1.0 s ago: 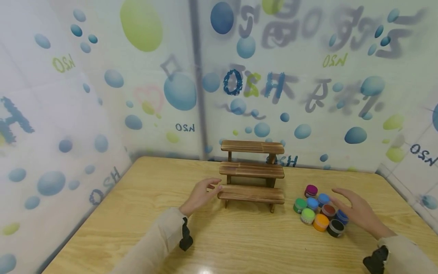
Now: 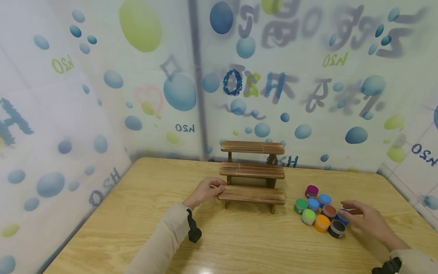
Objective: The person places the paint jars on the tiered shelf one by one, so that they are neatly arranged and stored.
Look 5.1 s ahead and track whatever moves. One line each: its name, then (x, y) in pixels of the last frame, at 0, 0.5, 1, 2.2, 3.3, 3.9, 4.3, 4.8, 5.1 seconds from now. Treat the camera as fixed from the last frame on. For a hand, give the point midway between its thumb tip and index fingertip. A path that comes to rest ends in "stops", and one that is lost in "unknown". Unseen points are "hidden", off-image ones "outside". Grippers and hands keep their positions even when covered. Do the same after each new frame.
dark blue paint jar: (343, 218) (343, 218) (345, 216) (346, 216) (339, 190) (315, 175) (291, 165) (269, 160) (257, 154)
right hand: (337, 208) (336, 213) (336, 213) (338, 215) (332, 187) (307, 171) (283, 163) (260, 158) (250, 153)

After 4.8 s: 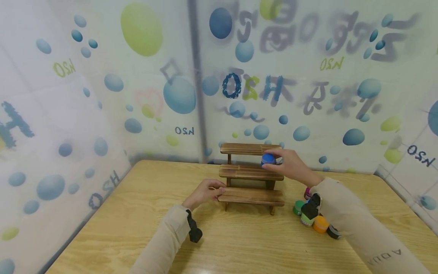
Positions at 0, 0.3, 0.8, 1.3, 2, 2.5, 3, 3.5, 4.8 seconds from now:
dark blue paint jar: (268, 161) (257, 156) (243, 150) (236, 145) (232, 144) stops
right hand: (260, 159) (249, 155) (235, 150) (229, 145) (224, 143) (225, 143) (226, 143) (228, 143) (253, 147)

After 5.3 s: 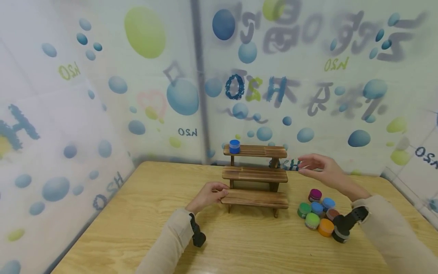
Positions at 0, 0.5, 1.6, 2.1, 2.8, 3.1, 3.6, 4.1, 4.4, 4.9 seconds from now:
light blue paint jar: (328, 204) (328, 204) (328, 204) (328, 202) (328, 203) (329, 201) (332, 195) (332, 190) (326, 186) (310, 178)
right hand: (296, 165) (328, 180) (323, 200) (321, 201) (321, 200) (322, 197) (327, 190) (327, 184) (321, 180) (304, 173)

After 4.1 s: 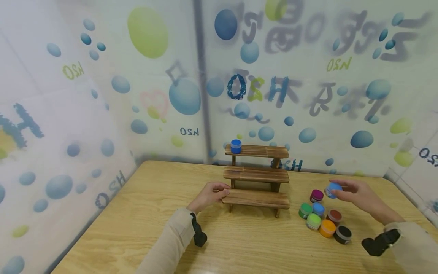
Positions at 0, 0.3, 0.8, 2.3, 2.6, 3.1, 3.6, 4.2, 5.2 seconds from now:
light blue paint jar: (333, 191) (327, 186) (311, 179) (263, 154) (259, 150) (257, 147) stops
right hand: (329, 185) (322, 181) (305, 174) (256, 149) (252, 145) stops

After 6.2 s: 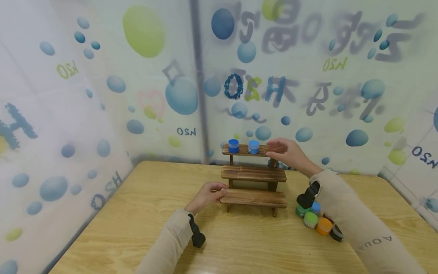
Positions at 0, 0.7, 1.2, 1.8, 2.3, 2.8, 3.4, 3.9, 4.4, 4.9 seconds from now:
reddish-brown paint jar: hidden (330, 214) (330, 214) (330, 214) (330, 214) (331, 213) (331, 214) (330, 213) (333, 210) (333, 198)
right hand: (263, 149) (287, 169) (312, 186) (326, 203) (324, 209) (324, 211) (324, 211) (324, 212) (327, 207) (328, 194)

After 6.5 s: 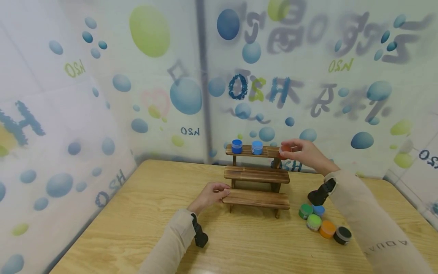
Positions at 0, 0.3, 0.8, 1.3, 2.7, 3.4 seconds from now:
reddish-brown paint jar: (285, 152) (282, 148) (281, 148) (278, 148) stops

